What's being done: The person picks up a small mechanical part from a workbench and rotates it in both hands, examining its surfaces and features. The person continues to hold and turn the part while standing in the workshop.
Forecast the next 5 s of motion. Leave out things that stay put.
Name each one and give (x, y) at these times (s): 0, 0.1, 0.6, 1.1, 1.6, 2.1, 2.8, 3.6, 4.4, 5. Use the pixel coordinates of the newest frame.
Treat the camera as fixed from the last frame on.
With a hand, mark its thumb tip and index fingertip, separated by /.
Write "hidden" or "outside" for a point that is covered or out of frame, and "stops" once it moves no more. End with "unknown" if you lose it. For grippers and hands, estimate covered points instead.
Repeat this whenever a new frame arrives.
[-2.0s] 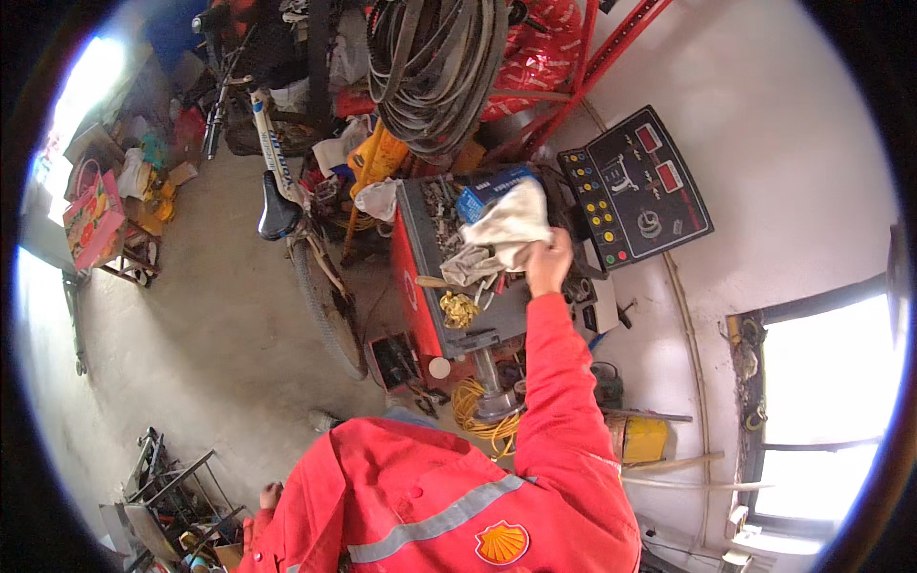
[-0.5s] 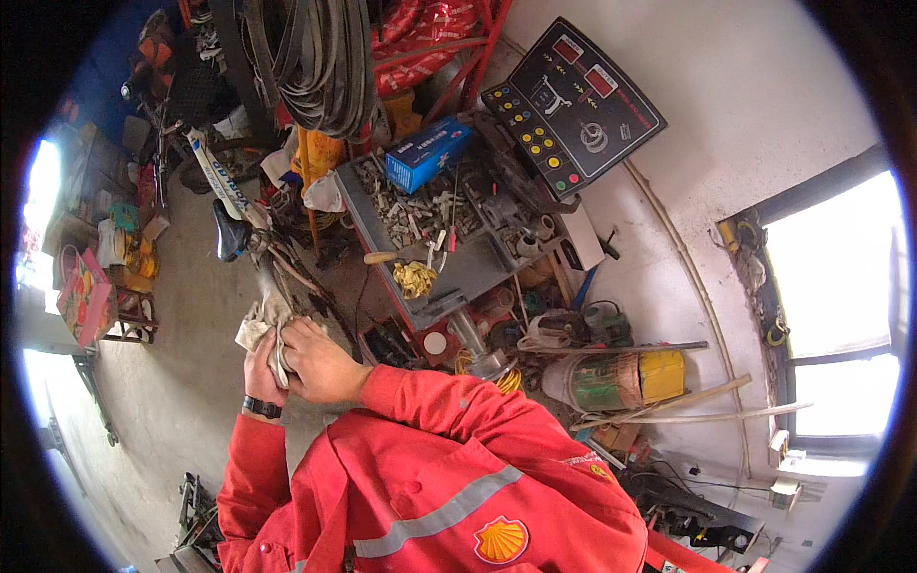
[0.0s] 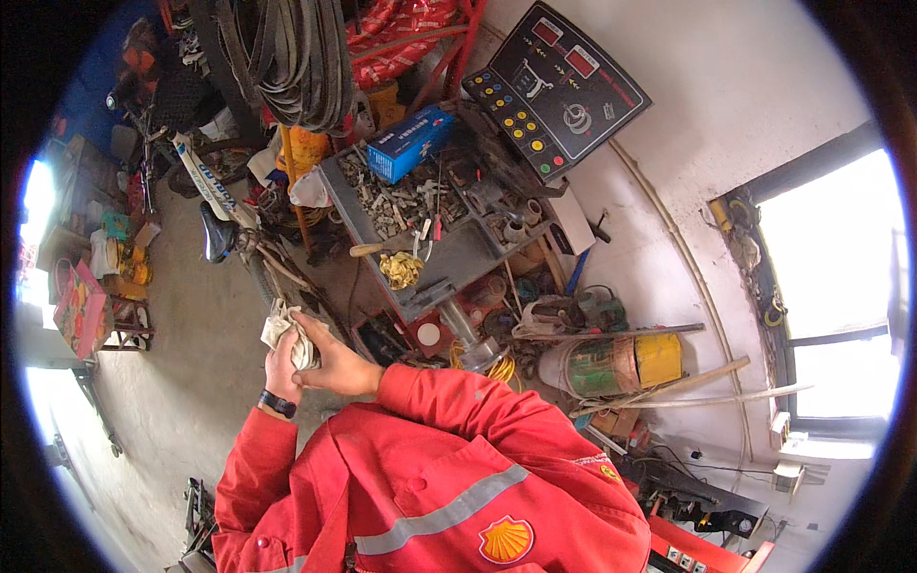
off-white cloth rag: (287, 334) (290, 335) (368, 284) (367, 191) (382, 204) (382, 204) (382, 204) (382, 204) (380, 206) (393, 194)
blue cardboard box: (408, 143) (408, 143) (408, 143) (408, 143) (419, 133) (432, 138) (470, 218) (395, 158) (425, 133) (425, 133)
left hand: (285, 331)/(297, 322) (288, 330)/(299, 320) (272, 386)/(276, 376) (266, 427)/(273, 422) (276, 436)/(276, 427) (285, 438)/(280, 429) (298, 435)/(292, 422) (294, 451)/(287, 439) (299, 460)/(285, 451) (296, 456)/(288, 450)
right hand: (297, 380)/(297, 311) (301, 373)/(298, 316) (369, 286)/(376, 270) (378, 226)/(378, 196) (374, 172)/(375, 139) (384, 163)/(402, 148) (485, 251)/(500, 225) (395, 180)/(414, 157) (387, 224)/(403, 189) (408, 223)/(417, 196)

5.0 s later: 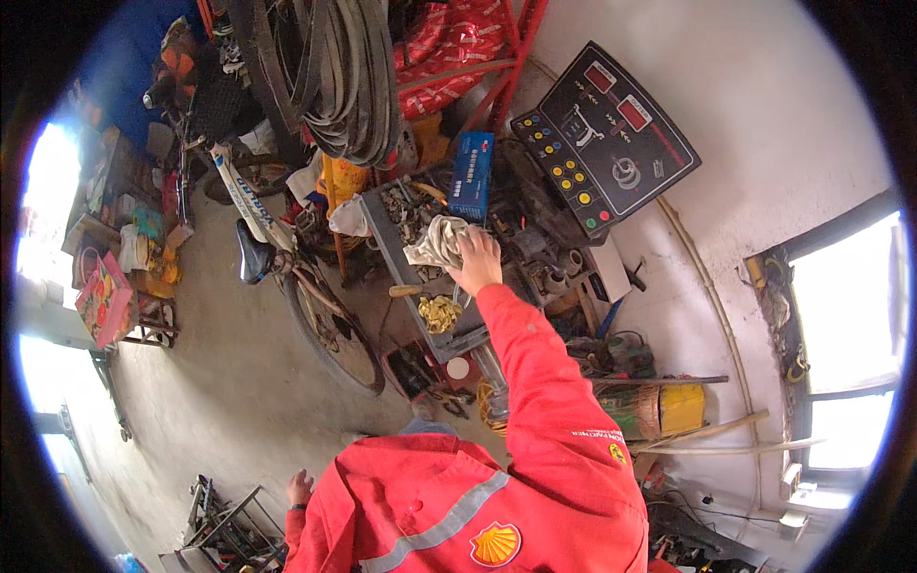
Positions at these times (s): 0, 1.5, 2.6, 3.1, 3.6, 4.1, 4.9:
off-white cloth rag: (440, 244) (437, 263) stops
black headlamp with strap: hidden hidden (399, 283) (347, 409) (345, 422) (356, 425) (357, 422)
orange lens ring: hidden hidden (375, 288) (329, 417) (327, 433) (341, 432) (342, 429)
left hand: (315, 476)/(307, 469) (314, 502)/(312, 501) (315, 405)/(310, 391) (346, 430)/(318, 400) (342, 439)/(317, 422) (355, 443)/(331, 418) (356, 443)/(330, 415)
right hand: (449, 264)/(460, 237) (427, 221)/(426, 204) (404, 301)/(394, 265) (369, 421)/(336, 391) (367, 430)/(337, 411) stops

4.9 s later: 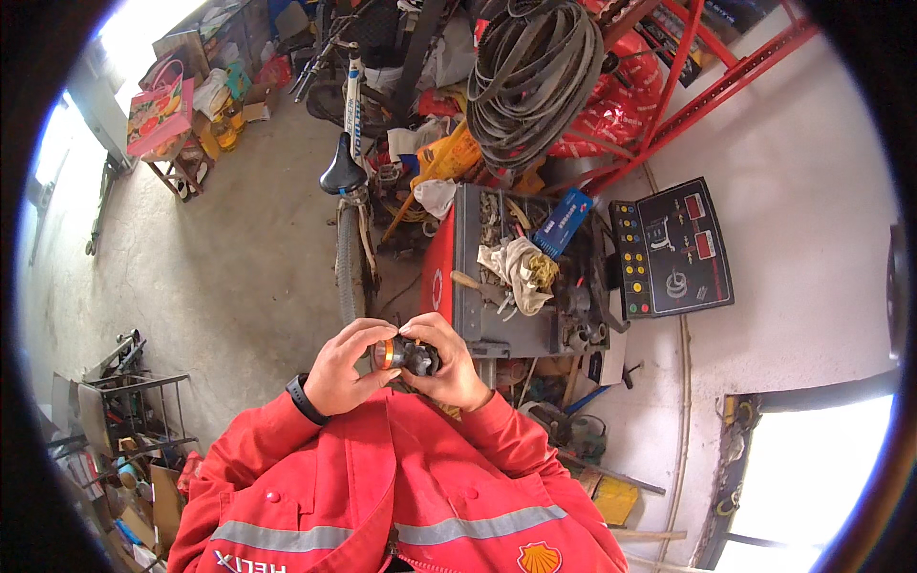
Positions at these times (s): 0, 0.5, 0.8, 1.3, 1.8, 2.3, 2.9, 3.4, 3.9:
black headlamp with strap: (408, 354) (409, 356) (412, 365) (408, 366) (401, 346) (388, 341) (365, 333) (376, 339) (349, 324)
orange lens ring: (388, 354) (389, 356) (395, 364) (387, 365) (377, 346) (363, 328) hidden hidden hidden
left hand: (391, 373)/(393, 334) (394, 377)/(394, 337) (388, 373)/(392, 339) (364, 357)/(390, 341) (390, 359)/(391, 328) (371, 332)/(375, 317) (338, 314)/(361, 319) (351, 318)/(369, 326) (317, 302)/(339, 308)
right hand: (404, 370)/(404, 331) (403, 373)/(405, 333) (398, 384)/(401, 343) (394, 384)/(397, 345) (397, 365)/(401, 319) (418, 327)/(397, 317) (418, 315)/(405, 317) (402, 341)/(397, 326) (411, 348)/(411, 346)

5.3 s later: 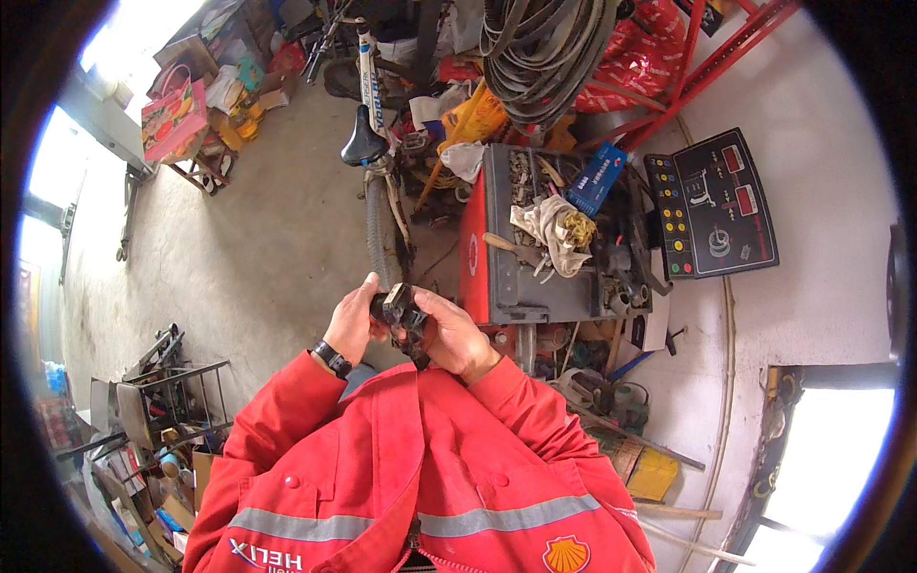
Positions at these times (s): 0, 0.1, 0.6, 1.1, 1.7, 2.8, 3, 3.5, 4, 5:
black headlamp with strap: (397, 308) (398, 304) (399, 292) (392, 296) (379, 297) (378, 304) (394, 311) (404, 310) (399, 301) (397, 316)
orange lens ring: hidden hidden (392, 263) (383, 271) (371, 275) (378, 291) (400, 304) (426, 307) (424, 298) (423, 319)
left hand: (370, 276)/(388, 295) (365, 273)/(381, 282) (385, 313)/(379, 295) (379, 311)/(382, 289) (381, 315)/(390, 291) (375, 337)/(381, 279) (382, 342)/(390, 281) (402, 349)/(394, 279) (391, 329)/(387, 273) (366, 314)/(370, 297)
right hand: (420, 296)/(397, 294) (417, 299)/(401, 288) (396, 323)/(416, 277) (396, 327)/(406, 280) (398, 337)/(399, 303) (395, 333)/(404, 282) (396, 335)/(395, 290) (410, 334)/(391, 306) (407, 317)/(394, 281) (402, 343)/(400, 297)

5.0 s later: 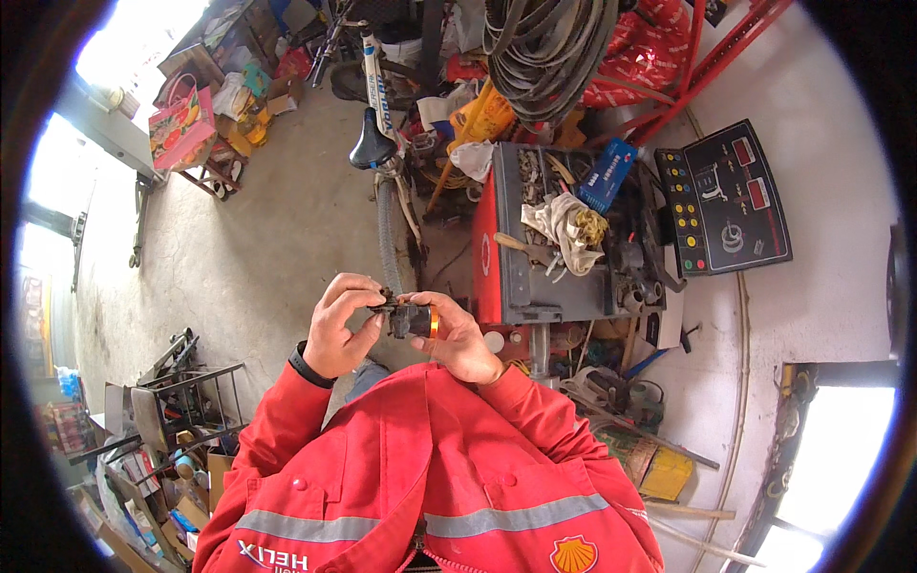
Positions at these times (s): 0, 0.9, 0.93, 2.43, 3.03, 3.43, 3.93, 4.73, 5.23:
right hand: (412, 347)/(409, 300) (414, 338)/(413, 296) (414, 339)/(413, 297) (432, 307)/(414, 306) (404, 340)/(418, 300) (401, 342)/(417, 296) (398, 347)/(413, 296) (399, 343)/(415, 296) (404, 335)/(421, 293)

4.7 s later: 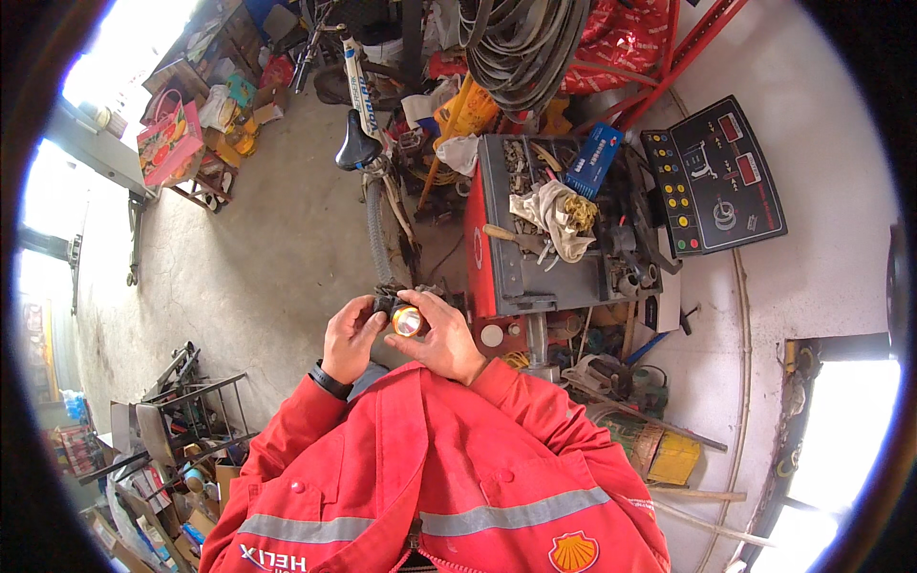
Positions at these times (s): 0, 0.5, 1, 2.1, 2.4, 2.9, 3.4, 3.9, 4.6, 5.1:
black headlamp with strap: (398, 311) (395, 301) (391, 304) (373, 318) (375, 317) (372, 314) (364, 318) (359, 321) (376, 322) (375, 317)
left hand: (380, 315)/(380, 303) (381, 311)/(372, 297) (382, 316)/(353, 277) (371, 308)/(369, 295) (370, 303)/(372, 294) (371, 303)/(369, 292) (344, 295)/(365, 295) (338, 296)/(372, 302) (359, 299)/(378, 303) (355, 294)/(372, 299)
right hand: (391, 339)/(403, 292) (396, 331)/(410, 289) (402, 327)/(397, 292) (396, 342)/(390, 305) (393, 341)/(392, 302) (387, 342)/(391, 302) (400, 329)/(397, 298) (412, 325)/(405, 318) (381, 342)/(381, 300) (390, 332)/(392, 310)

